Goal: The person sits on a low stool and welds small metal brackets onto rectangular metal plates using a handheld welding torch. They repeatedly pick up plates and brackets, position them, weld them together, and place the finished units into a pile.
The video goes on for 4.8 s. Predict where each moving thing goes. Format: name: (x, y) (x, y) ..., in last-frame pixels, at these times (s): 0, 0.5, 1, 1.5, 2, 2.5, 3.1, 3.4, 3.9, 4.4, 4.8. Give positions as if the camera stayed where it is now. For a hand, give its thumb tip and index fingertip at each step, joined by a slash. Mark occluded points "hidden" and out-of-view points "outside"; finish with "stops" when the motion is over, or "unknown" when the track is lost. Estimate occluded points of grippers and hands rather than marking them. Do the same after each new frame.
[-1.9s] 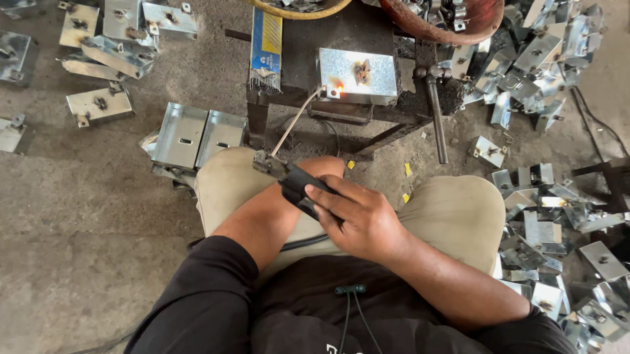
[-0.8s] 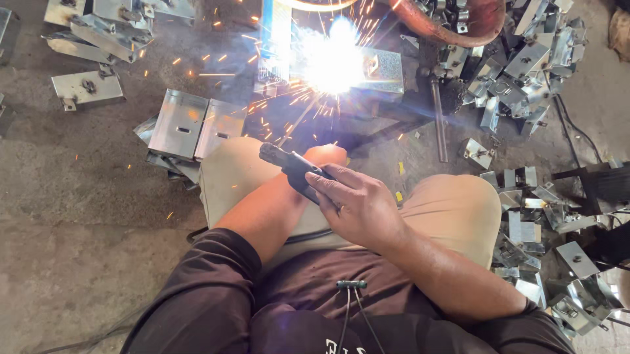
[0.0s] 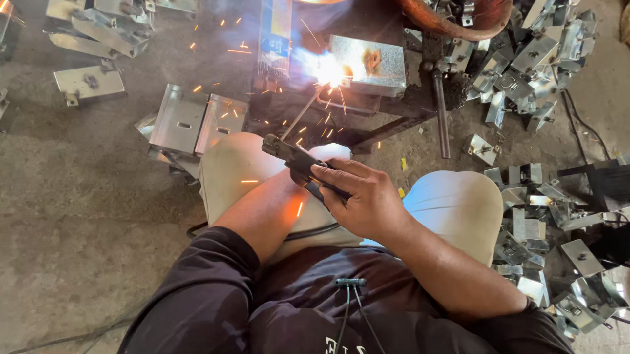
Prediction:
black welding electrode holder with rod: (305, 166) (469, 119) (474, 156) (471, 153) (462, 147) (453, 141) (470, 148) (467, 159) (511, 198) (487, 237) (488, 232)
rectangular metal plate with center loop: (368, 65) (368, 65) (368, 64) (371, 63) (373, 71) (378, 73) stops
small metal bracket with hole: hidden (350, 161) hidden hidden hidden (286, 165) (301, 140) (307, 155) (343, 198) stops
left hand: (348, 177)/(344, 172) (353, 163)/(352, 159) (399, 88)/(398, 72) (358, 115)/(364, 112) (322, 99)/(304, 48) (307, 168)/(315, 159) (335, 143)/(331, 135) (337, 160)/(333, 150) (356, 183)/(355, 169) (366, 64)/(361, 63) outside
right hand: (321, 188)/(315, 168) (463, 143)/(477, 119) (504, 160)/(474, 149) (498, 155)/(471, 146) (468, 139)/(468, 135) (424, 148)/(466, 130) (467, 152)/(478, 141) (486, 157)/(464, 157) (539, 200)/(510, 191) (510, 239)/(491, 232) (510, 233)/(484, 226)

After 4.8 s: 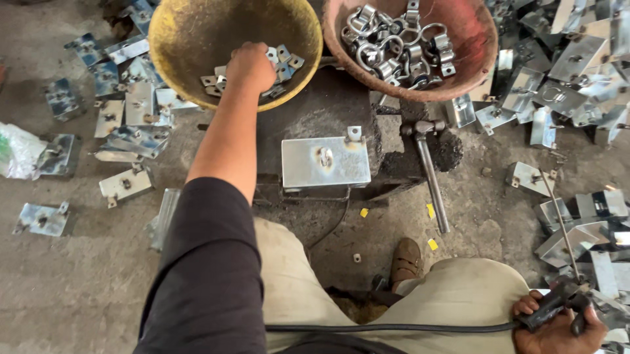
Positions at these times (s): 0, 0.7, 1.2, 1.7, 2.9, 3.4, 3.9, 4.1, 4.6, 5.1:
black welding electrode holder with rod: (556, 303) (545, 291) (456, 255) (403, 277) (404, 269) (408, 266) (412, 265) (408, 263) stops
small metal bracket with hole: hidden (275, 90) (288, 203) (284, 196) (287, 194) (288, 193) (290, 192) (291, 191) (289, 192) (284, 194)
left hand: (270, 65)/(264, 52) (269, 81)/(268, 65) (286, 190)/(285, 190) (288, 192)/(290, 204) (291, 188)/(291, 200) (290, 176)/(285, 178) (293, 185)/(291, 193) (293, 177)/(290, 193) (293, 181)/(293, 190) (284, 185)/(282, 184)
right hand: (590, 309)/(551, 292) (577, 290)/(543, 276) (426, 263)/(464, 231) (370, 293)/(413, 256) (375, 291)/(414, 251) (380, 285)/(419, 247) (383, 283)/(414, 246) (380, 283)/(408, 250) (377, 285)/(407, 248) (382, 280)/(413, 245)

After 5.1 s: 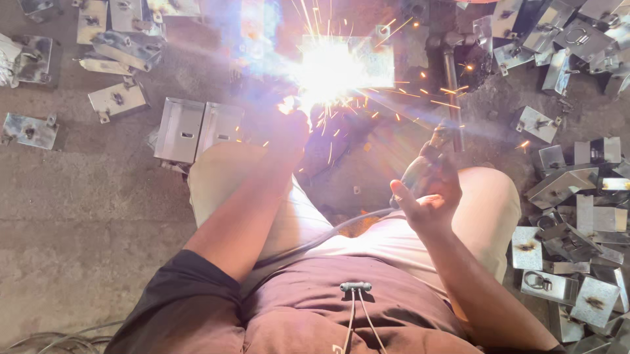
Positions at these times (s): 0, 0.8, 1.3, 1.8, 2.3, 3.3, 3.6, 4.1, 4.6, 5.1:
black welding electrode holder with rod: (423, 165) (273, 210) (261, 187) (250, 189) (256, 188) (268, 181) (412, 133) (419, 166) (413, 161) (414, 164)
left hand: (304, 100)/(301, 99) (342, 182)/(337, 170) (341, 184)/(338, 169) (346, 179)/(343, 158) (346, 178)/(344, 152) (349, 177)/(346, 141) (343, 180)/(341, 147) (336, 187)/(332, 159) stops
right hand: (398, 182)/(429, 152) (291, 230)/(283, 210) (277, 206)/(269, 181) (268, 209)/(257, 186) (269, 208)/(262, 183) (279, 202)/(279, 171) (405, 148)/(446, 110) (384, 182)/(425, 149) (382, 181)/(421, 144) (384, 181)/(418, 145)

